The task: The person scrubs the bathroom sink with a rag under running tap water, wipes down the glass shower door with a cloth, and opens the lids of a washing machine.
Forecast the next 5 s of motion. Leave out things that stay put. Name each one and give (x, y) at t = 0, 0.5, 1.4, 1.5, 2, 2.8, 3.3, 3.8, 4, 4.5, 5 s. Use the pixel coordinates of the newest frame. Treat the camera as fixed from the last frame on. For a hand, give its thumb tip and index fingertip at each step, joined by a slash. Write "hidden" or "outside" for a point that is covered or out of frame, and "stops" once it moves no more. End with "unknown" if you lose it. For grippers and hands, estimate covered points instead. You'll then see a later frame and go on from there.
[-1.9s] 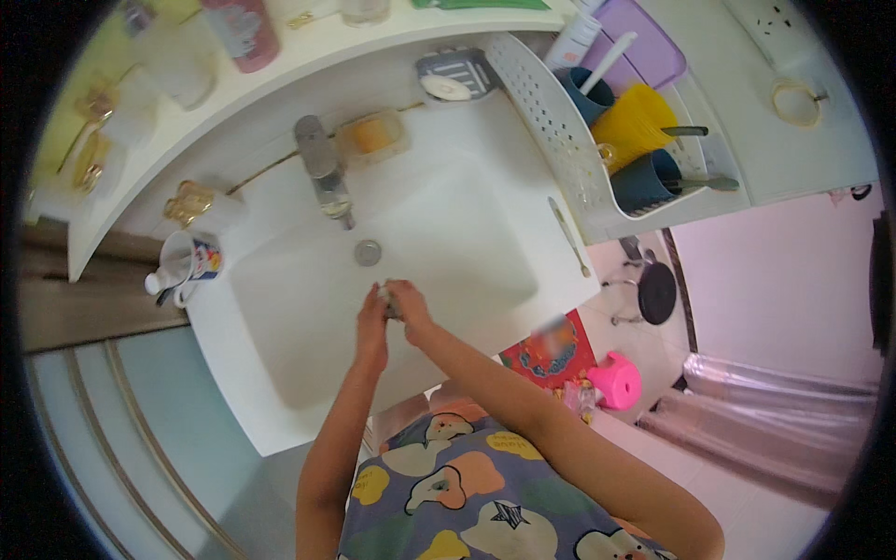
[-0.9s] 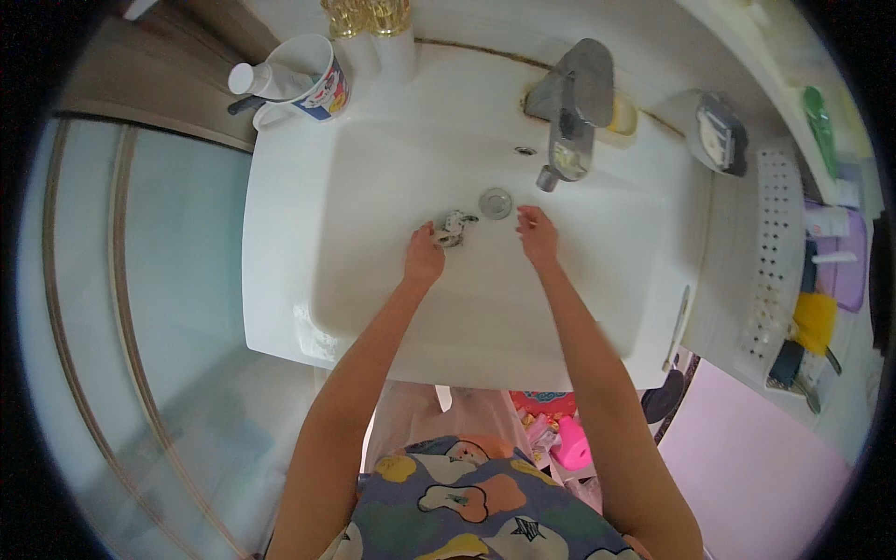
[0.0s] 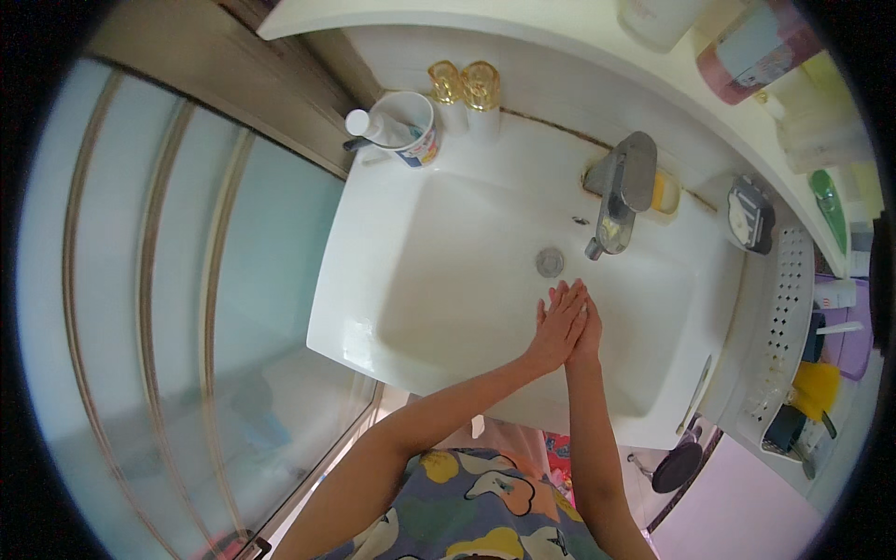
white patterned rag: hidden hidden (588, 342) (589, 343) hidden hidden hidden (568, 370) stops
left hand: (582, 311)/(580, 285) (568, 346)/(596, 315) (585, 355)/(596, 343) (577, 358)/(593, 351) (584, 220)/(630, 194) (582, 209)/(629, 185) (581, 213)/(633, 191) (522, 288)/(537, 277) (537, 281)/(545, 271) (532, 275)/(545, 259) (532, 330)/(546, 303)
right hand: (588, 293)/(575, 281) (600, 295)/(585, 290) (606, 316)/(589, 306) (609, 319)/(597, 309) (628, 292)/(608, 316) (630, 293)/(613, 318) (614, 286)/(599, 306) (559, 362)/(559, 361) stops

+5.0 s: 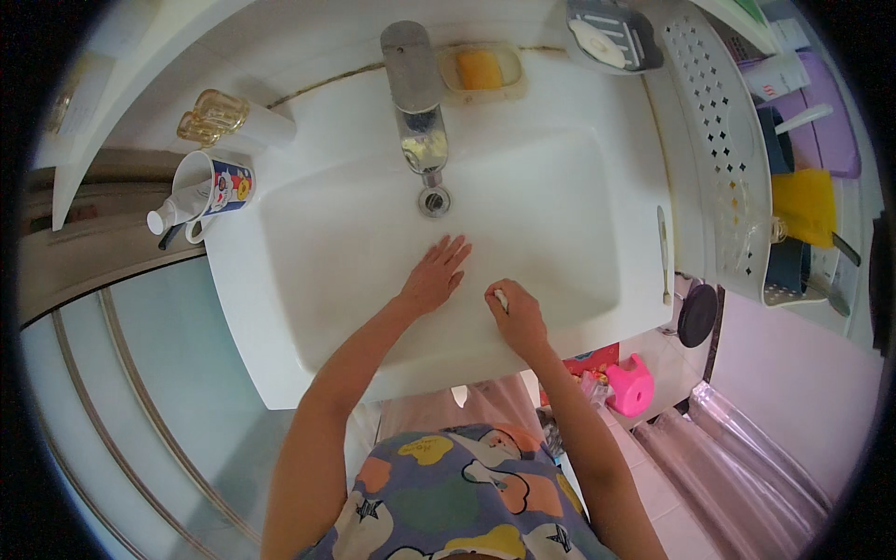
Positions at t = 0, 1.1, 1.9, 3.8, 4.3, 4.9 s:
white patterned rag: (501, 298) (489, 294) (418, 275) (324, 456) hidden hidden
left hand: (458, 275)/(457, 240) (460, 292)/(460, 289) (401, 265)/(414, 265) (335, 488)/(324, 449) outside outside
right hand: (492, 295)/(495, 291) (498, 287)/(491, 268) (422, 311)/(410, 286) (343, 448)/(317, 422) unknown

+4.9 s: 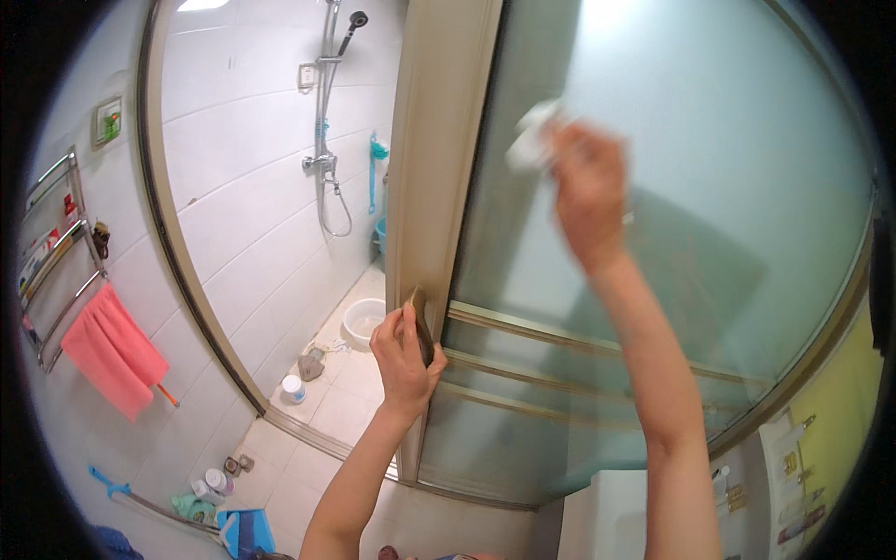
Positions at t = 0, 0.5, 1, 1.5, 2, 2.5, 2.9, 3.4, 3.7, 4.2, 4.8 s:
white patterned rag: (536, 136) (408, 124) (408, 130) (590, 171) (751, 131) (705, 35) outside (516, 67) (442, 308) (596, 269) (774, 134)
frosted glass sliding shower door: (616, 385) (600, 387) (555, 386) (534, 379) stops
left hand: (426, 345)/(408, 305) (438, 346)/(411, 303) (384, 336)/(357, 290) (397, 307)/(395, 263) (498, 279)/(497, 230) (389, 224)/(377, 173) (402, 226)/(392, 176) (394, 215)/(368, 161) (378, 215)/(351, 160) (583, 254)/(600, 203) (643, 262)/(665, 201)
right hand: (561, 159)/(550, 127) (437, 149)/(407, 124) (441, 153)/(412, 133) (577, 218)/(601, 178) (720, 146)/(755, 125) (693, 44)/(695, 27) outside (552, 86)/(521, 61) (455, 324)/(437, 311) (614, 292)/(612, 267) (783, 162)/(778, 138)

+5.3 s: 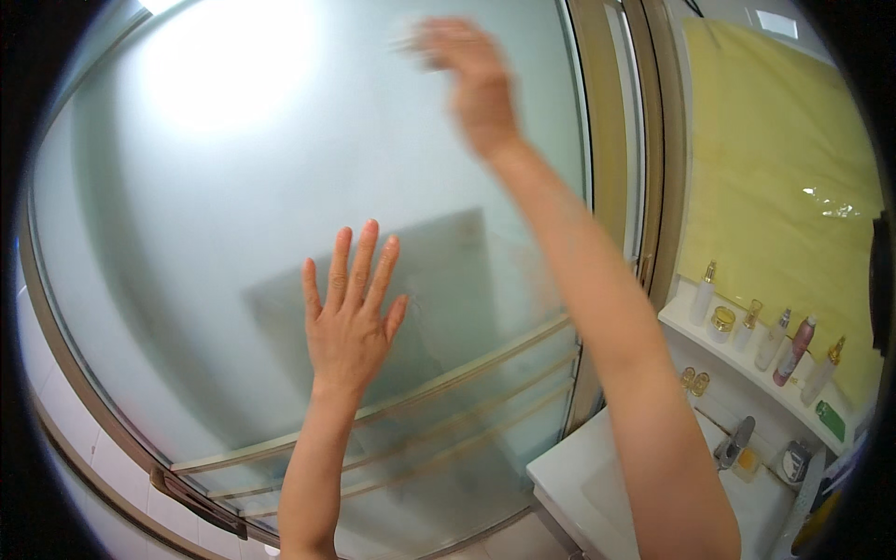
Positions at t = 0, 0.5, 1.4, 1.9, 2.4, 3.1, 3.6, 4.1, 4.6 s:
white patterned rag: (410, 41) (582, 188) (601, 333) (443, 427) (376, 495) (244, 468) (283, 516) (308, 538) (310, 538)
left hand: (393, 296)/(393, 237) (446, 316)/(444, 264) (450, 304)/(458, 256) (397, 466)/(414, 438) (335, 545)/(310, 523) (256, 535)/(228, 516) (266, 536)/(239, 514) outside outside/(317, 554)
right hand: (449, 58)/(420, 46) (596, 199)/(578, 191) (593, 346)/(600, 337) (456, 428)/(450, 430) (392, 489)/(372, 496) (257, 461)/(237, 466) (292, 512)/(278, 514) (318, 530)/(300, 529) (322, 537)/(306, 538)

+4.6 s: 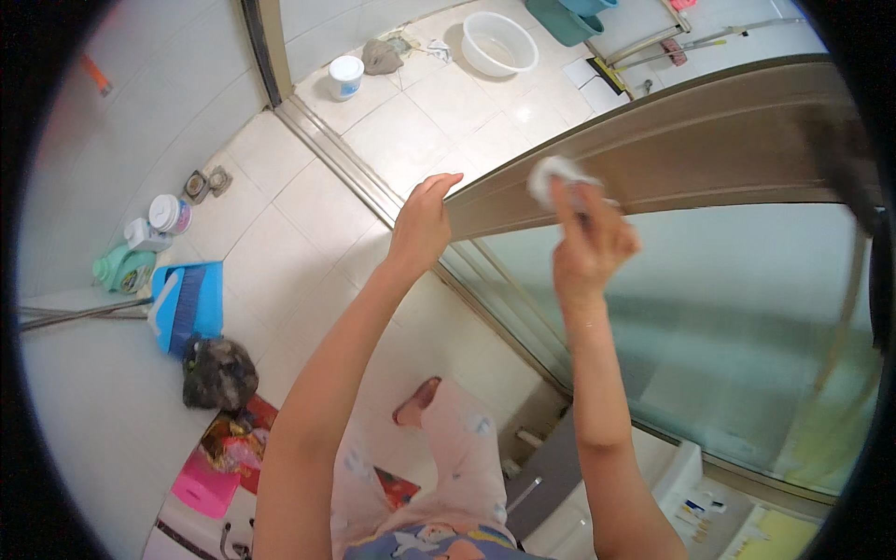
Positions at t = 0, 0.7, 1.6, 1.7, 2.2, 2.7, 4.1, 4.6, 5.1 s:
white patterned rag: (556, 183) (495, 212) (539, 236) (554, 232) (479, 211) (660, 384) (645, 413) (706, 408) (780, 396)
left hand: (438, 201)/(458, 177) (452, 188)/(457, 169) (405, 216)/(422, 196) (408, 215)/(424, 197) (399, 216)/(415, 197) (512, 258)/(543, 270) (584, 312)/(609, 315) (563, 275)/(593, 290) (553, 274)/(579, 269)
right hand: (569, 211)/(560, 179) (503, 235)/(499, 223) (543, 255)/(541, 243) (546, 248)/(544, 237) (487, 232)/(481, 223) (646, 377)/(660, 384) (634, 404)/(646, 411) (691, 401)/(707, 415) (773, 398)/(781, 398)

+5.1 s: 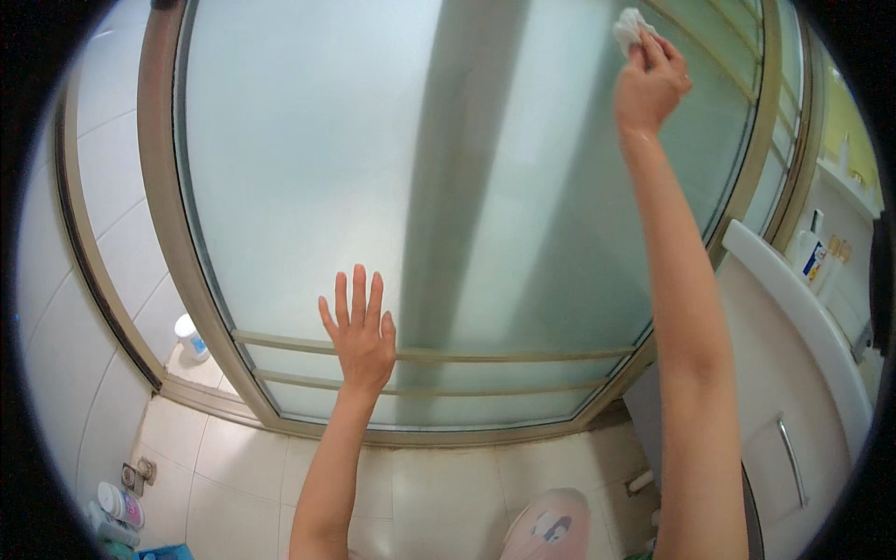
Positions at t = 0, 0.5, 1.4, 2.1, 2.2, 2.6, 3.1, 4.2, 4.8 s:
white patterned rag: (631, 31) (661, 132) (562, 396) (519, 343) (535, 314) (440, 367) (409, 393) (337, 361) (371, 366)
left hand: (384, 314)/(380, 274) (376, 317)/(366, 277) (396, 372)/(416, 353) (367, 414)/(392, 395) (355, 438)/(376, 416) (367, 461)/(378, 443) (391, 470)/(397, 459) (350, 460)/(351, 443) (348, 450)/(347, 431)
right hand: (637, 44)/(634, 31) (661, 147)/(658, 128) (568, 398)/(567, 393) (514, 359)/(506, 352) (529, 330)/(524, 320) (454, 382)/(437, 370) (429, 404)/(408, 395) (358, 363)/(330, 362) (249, 376)/(245, 372)

